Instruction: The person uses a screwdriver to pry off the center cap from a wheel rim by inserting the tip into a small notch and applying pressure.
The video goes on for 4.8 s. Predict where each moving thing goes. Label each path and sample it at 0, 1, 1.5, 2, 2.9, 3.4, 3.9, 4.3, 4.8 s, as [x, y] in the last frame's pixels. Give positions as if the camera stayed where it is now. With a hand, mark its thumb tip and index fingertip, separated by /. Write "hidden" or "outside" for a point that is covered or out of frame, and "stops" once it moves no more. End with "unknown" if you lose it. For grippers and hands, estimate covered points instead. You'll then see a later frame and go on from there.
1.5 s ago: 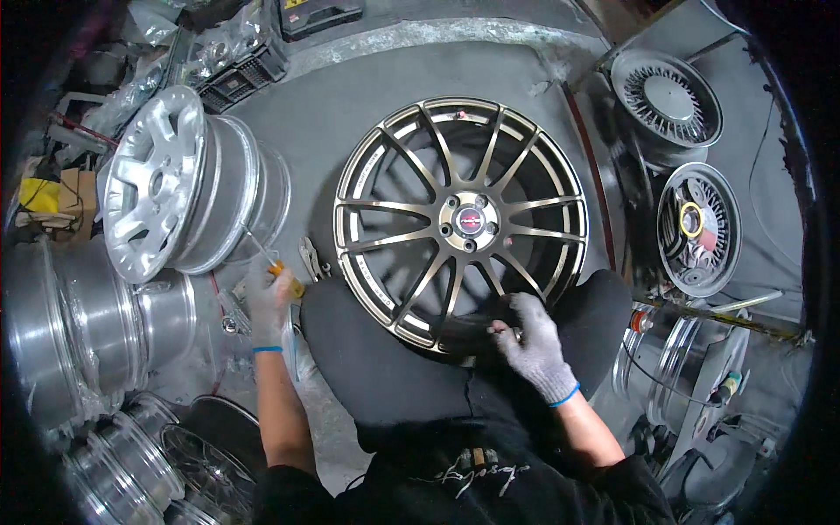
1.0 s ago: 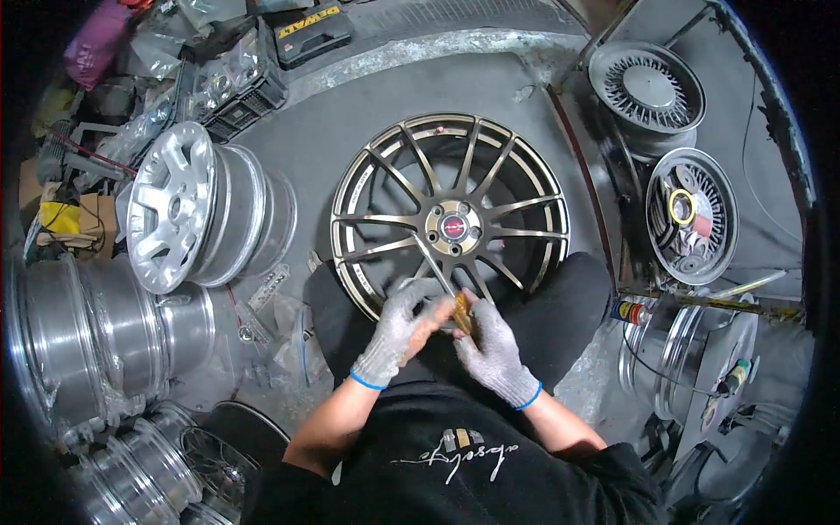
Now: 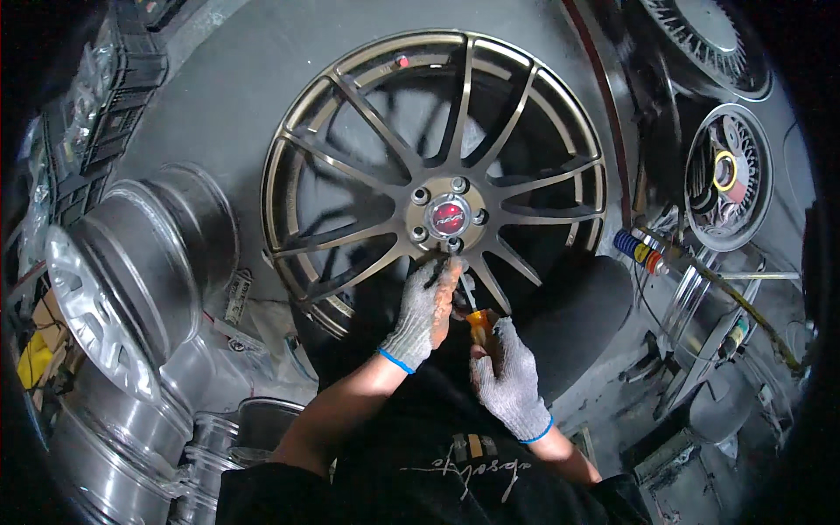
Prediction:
orange-handled screwdriver: [478, 316] [474, 307] [473, 297] [471, 302] [466, 309] [466, 300] [467, 304] [474, 303] [470, 296]
left hand: [454, 264]/[460, 260] [449, 264]/[455, 256] [449, 255]/[454, 247] [441, 258]/[451, 250] [455, 277]/[463, 272] [440, 280]/[452, 258] [450, 291]/[470, 272] [463, 293]/[463, 267] [441, 265]/[458, 255]
right hand: [480, 351]/[492, 321] [470, 342]/[487, 308] [494, 315]/[479, 297] [468, 337]/[476, 307] [455, 335]/[463, 303] [458, 337]/[469, 299] [458, 337]/[475, 299] [472, 317]/[475, 299] [463, 334]/[479, 291]

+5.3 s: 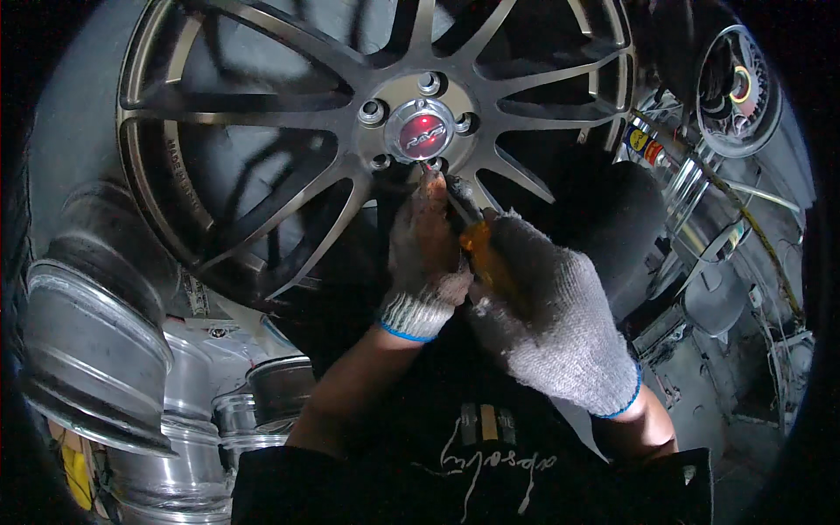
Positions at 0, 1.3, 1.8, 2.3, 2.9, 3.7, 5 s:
orange-handled screwdriver: [476, 236] [479, 230] [478, 227] [467, 226] [460, 232] [467, 238] [464, 228]
left hand: [451, 208]/[439, 173] [459, 212]/[447, 173] [437, 183]/[464, 185] [447, 243]/[428, 192] [473, 273]/[431, 212] [464, 267]/[445, 225] [429, 268]/[419, 224]
right hand: [488, 297]/[492, 234] [491, 304]/[508, 238] [512, 304]/[512, 253] [487, 298]/[510, 249] [479, 349]/[502, 312] [498, 347]/[497, 319] [479, 383]/[460, 370]

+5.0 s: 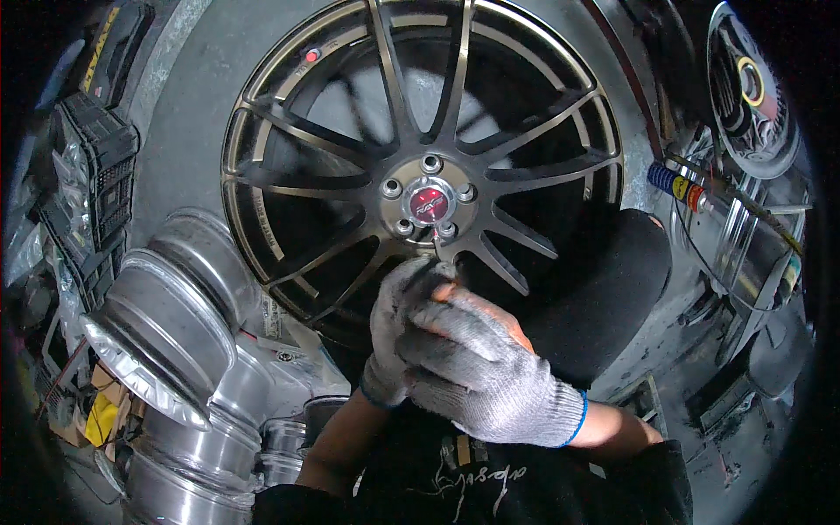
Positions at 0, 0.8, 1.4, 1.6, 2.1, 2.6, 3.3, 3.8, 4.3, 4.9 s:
orange-handled screwdriver: [444, 273] [431, 284] [421, 271] [425, 252] [423, 234] hidden hidden hidden hidden hidden
left hand: [419, 302]/[425, 272] [397, 277]/[407, 254] [412, 290]/[409, 255] [417, 281]/[414, 231] [412, 255]/[414, 218] [411, 254]/[408, 202] [416, 254]/[413, 203] [421, 272]/[423, 199] [421, 242]/[420, 203] [426, 251]/[428, 214]
right hand: [439, 397]/[414, 375] [411, 392]/[393, 356] [402, 366]/[404, 322] [392, 337]/[400, 289] [397, 306]/[403, 271] [386, 325]/[369, 276] [358, 314]/[375, 247] [369, 339]/[355, 279] [352, 341]/[332, 305] [365, 362]/[343, 341]

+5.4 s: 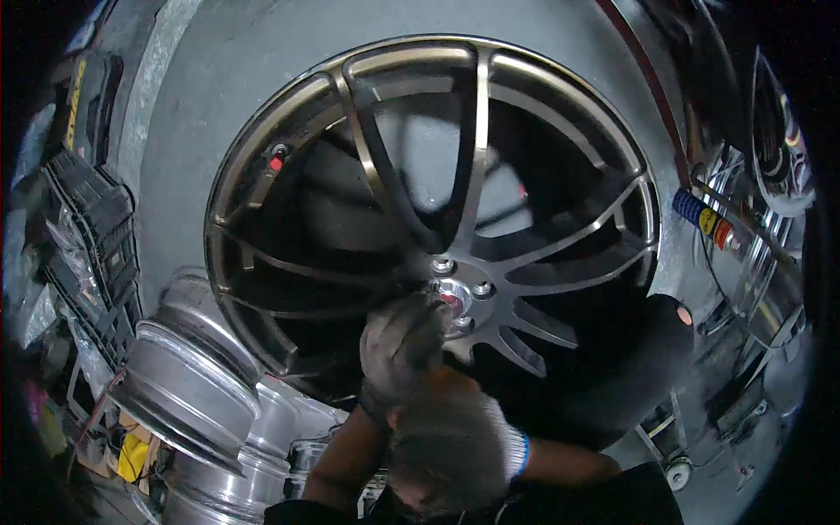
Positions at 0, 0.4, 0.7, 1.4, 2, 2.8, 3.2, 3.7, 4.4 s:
orange-handled screwdriver: hidden [452, 367] [470, 376] [493, 384] [496, 402] [498, 399] [478, 407] [474, 413] [483, 417]
left hand: [438, 337]/[442, 312] [450, 336]/[457, 303] [444, 355]/[447, 325] [485, 345]/[478, 302] [482, 346]/[498, 341] [462, 331]/[479, 320] [463, 334]/[483, 338] [476, 357]/[488, 335] [475, 344]/[499, 358]
right hand: [399, 474]/[376, 452] [435, 451]/[439, 415] [476, 441]/[482, 394] [473, 413]/[475, 391] [451, 425]/[486, 387] [472, 422]/[473, 404] [440, 425]/[458, 402] [445, 434]/[469, 404] [444, 435]/[467, 403]

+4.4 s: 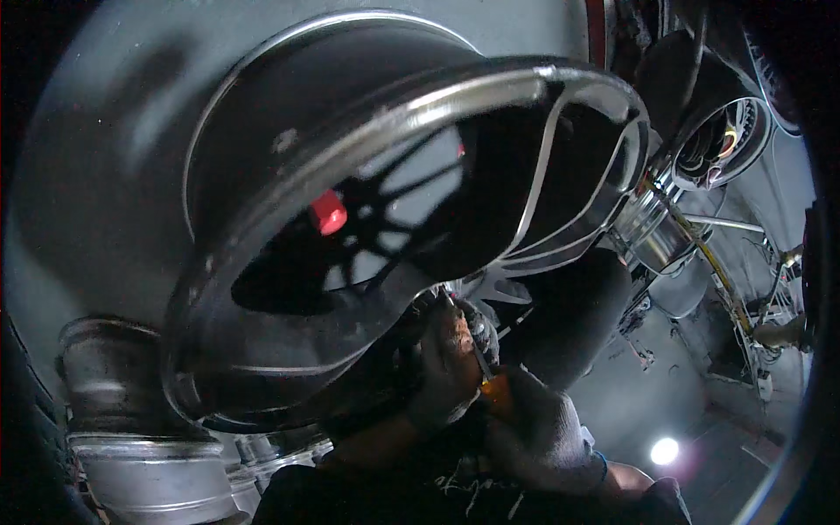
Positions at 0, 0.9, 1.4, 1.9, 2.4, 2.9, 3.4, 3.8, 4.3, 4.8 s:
orange-handled screwdriver: [493, 386] [489, 366] [503, 359] [494, 365] [492, 375] [498, 381] [496, 387] [497, 389] [495, 388] [507, 366]
left hand: [440, 314]/[464, 321] [435, 307]/[444, 283] [441, 301]/[457, 279] [431, 297]/[460, 291] [436, 298]/[466, 306] [450, 313]/[462, 322] [440, 320]/[462, 333] [450, 328]/[468, 323] [437, 302]/[466, 325] [448, 277]/[480, 294]
right hand: [496, 420]/[492, 385] [502, 416]/[502, 364] [537, 394]/[508, 368] [516, 415]/[505, 368] [498, 403]/[488, 378] [498, 417]/[493, 385] [499, 430]/[497, 390] [492, 435]/[499, 384] [490, 432]/[494, 394] [510, 410]/[508, 370]

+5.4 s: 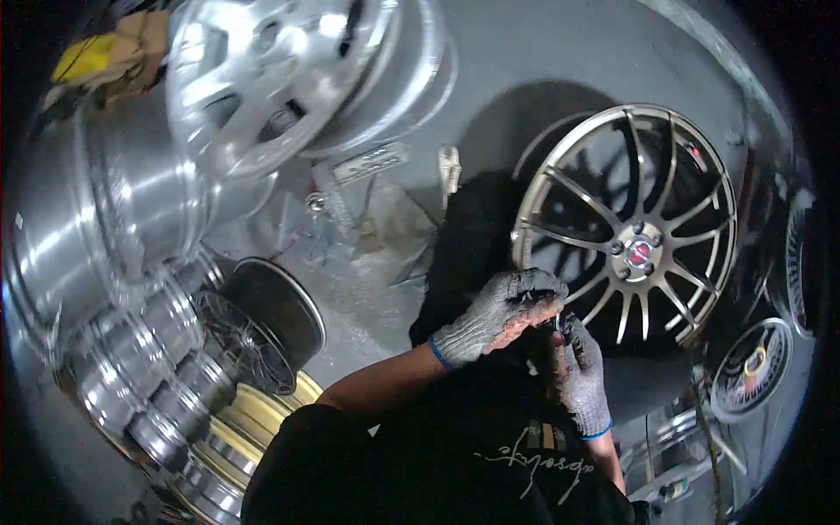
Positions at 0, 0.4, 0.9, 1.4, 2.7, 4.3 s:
orange-handled screwdriver: [559, 341] [516, 338] [536, 331] [535, 329] [540, 330] [578, 356]
left hand: [538, 297]/[554, 288] [454, 271]/[456, 256] [355, 177]/[341, 173] [371, 172]/[360, 164] [385, 198]/[383, 191] [587, 317]/[588, 317]
right hand: [557, 333]/[548, 321] [506, 328]/[507, 335] [528, 317]/[529, 333] [531, 311]/[532, 329] [543, 315]/[539, 311] [588, 325]/[571, 330]

